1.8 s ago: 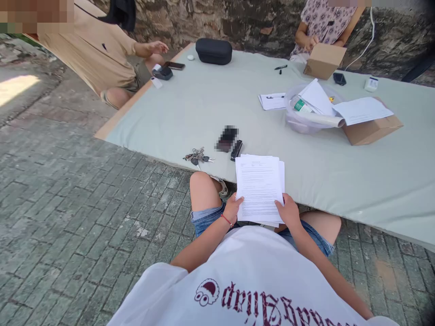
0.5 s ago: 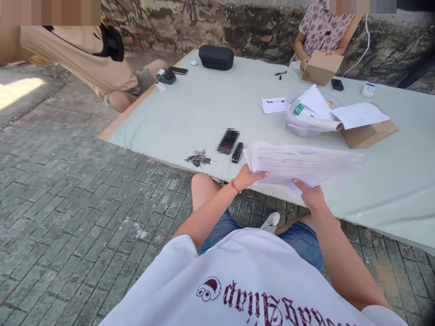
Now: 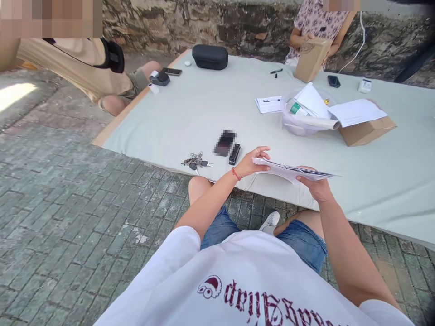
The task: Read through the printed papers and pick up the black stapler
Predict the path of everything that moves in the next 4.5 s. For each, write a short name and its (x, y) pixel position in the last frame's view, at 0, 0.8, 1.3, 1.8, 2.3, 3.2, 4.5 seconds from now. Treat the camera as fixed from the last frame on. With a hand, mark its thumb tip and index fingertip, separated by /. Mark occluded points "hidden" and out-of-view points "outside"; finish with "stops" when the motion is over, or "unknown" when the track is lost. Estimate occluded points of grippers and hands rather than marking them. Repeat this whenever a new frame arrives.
stack of printed white papers: (289, 172) (293, 166) (297, 166) (266, 198) (266, 198) (280, 162) (273, 153)
left hand: (270, 170)/(271, 150) (269, 174)/(269, 166) (269, 176)/(267, 172) (257, 195)/(260, 200) (257, 194)/(259, 196) (268, 160)/(267, 151) (258, 156)/(261, 149)
right hand: (296, 178)/(299, 168) (287, 175)/(291, 162) (284, 179)/(287, 167) (278, 202)/(276, 202) (277, 205)/(275, 204) (290, 170)/(289, 158) (290, 163)/(286, 159)

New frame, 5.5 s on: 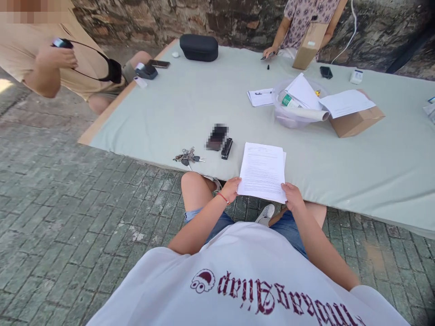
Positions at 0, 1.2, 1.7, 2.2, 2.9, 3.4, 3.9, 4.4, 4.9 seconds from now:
stack of printed white papers: (262, 171) (261, 173) (260, 173) (261, 178) (259, 186) (263, 181) (262, 181) (264, 179) (262, 191)
left hand: (245, 178)/(243, 182) (242, 181)/(243, 182) (242, 182)/(242, 183) (242, 188)/(242, 191) (239, 173)/(239, 178) (240, 161)/(242, 165) (238, 160)/(241, 165) (247, 160)/(248, 165) (254, 163)/(252, 171)
right hand: (279, 184)/(275, 185) (277, 200)/(281, 209) (276, 201)/(280, 211) unknown

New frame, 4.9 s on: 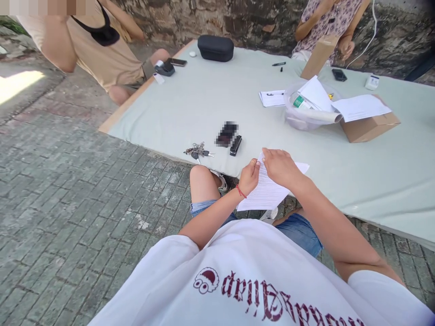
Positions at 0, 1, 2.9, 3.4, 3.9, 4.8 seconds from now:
stack of printed white papers: (268, 187) (270, 179) (262, 184) (264, 178) (265, 175) (263, 182)
left hand: (263, 160)/(259, 168) (249, 156)/(248, 162) (248, 176)/(248, 179) (248, 177)/(249, 179) (248, 184)/(249, 184) (245, 187)/(242, 194)
right hand: (264, 156)/(263, 147) (301, 169)/(287, 169) (281, 191)/(280, 199) (281, 191)/(276, 193) (281, 187)/(278, 194) (295, 192)/(294, 198)

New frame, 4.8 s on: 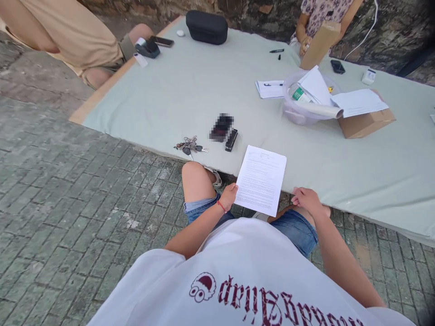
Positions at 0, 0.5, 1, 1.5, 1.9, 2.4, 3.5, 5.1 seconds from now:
stack of printed white papers: (260, 179) (257, 185) (259, 185) (258, 186) (259, 187) (257, 186) (253, 180) (252, 187)
right hand: (292, 189)/(290, 195) (257, 148)/(253, 145) (257, 151)/(253, 152) (258, 153)/(254, 153) (258, 151)/(255, 153) (260, 151)/(256, 153) (278, 156)/(274, 157) (234, 142)/(227, 139)

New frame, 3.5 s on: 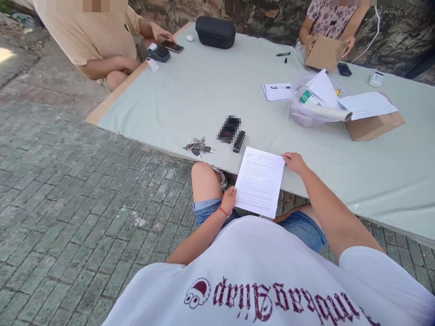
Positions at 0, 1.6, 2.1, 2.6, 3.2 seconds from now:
black stapler: (239, 141) (238, 144) (259, 144) (259, 142) hidden
right hand: (285, 158)/(280, 159) (241, 143)/(234, 140) (260, 145)/(256, 145) (254, 130)/(254, 123) (253, 134)/(253, 131)

